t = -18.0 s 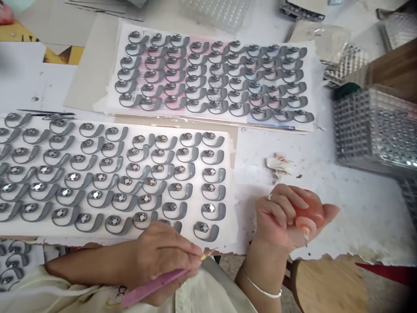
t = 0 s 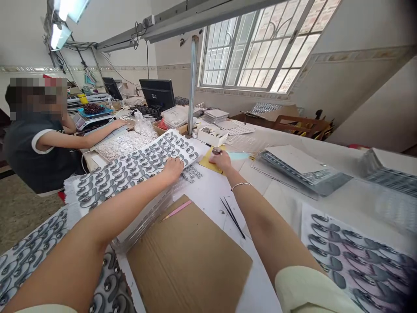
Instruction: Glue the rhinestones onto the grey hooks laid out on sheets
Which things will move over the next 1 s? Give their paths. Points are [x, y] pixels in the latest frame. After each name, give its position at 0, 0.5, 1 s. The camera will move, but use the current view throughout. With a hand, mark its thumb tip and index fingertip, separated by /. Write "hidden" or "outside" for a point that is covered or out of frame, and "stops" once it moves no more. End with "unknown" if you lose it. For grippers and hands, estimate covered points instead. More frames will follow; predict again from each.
small pink bottle with metal cap: hidden [209, 159] [193, 159]

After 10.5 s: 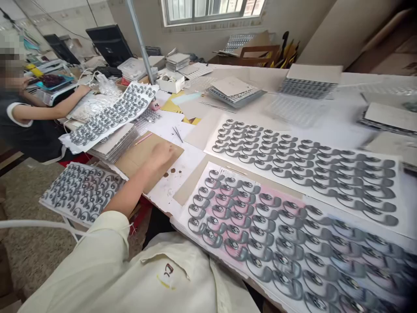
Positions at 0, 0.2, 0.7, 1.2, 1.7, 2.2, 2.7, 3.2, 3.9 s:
pink rhinestone picker pen: [143, 138] [145, 137] [148, 136] [197, 147] [197, 159] [197, 165] [203, 175] [204, 184] [206, 185]
orange glue bottle: hidden hidden outside [292, 169] [254, 154] [250, 150] [238, 152] [233, 158] [231, 159]
left hand: [175, 151]/[172, 149] [156, 141]/[152, 137] [153, 138]/[151, 139] [211, 150]/[206, 151] [211, 163]/[208, 160] [209, 166]/[213, 165] [208, 174]/[213, 174] [208, 179]/[214, 180] [211, 180]/[212, 182]

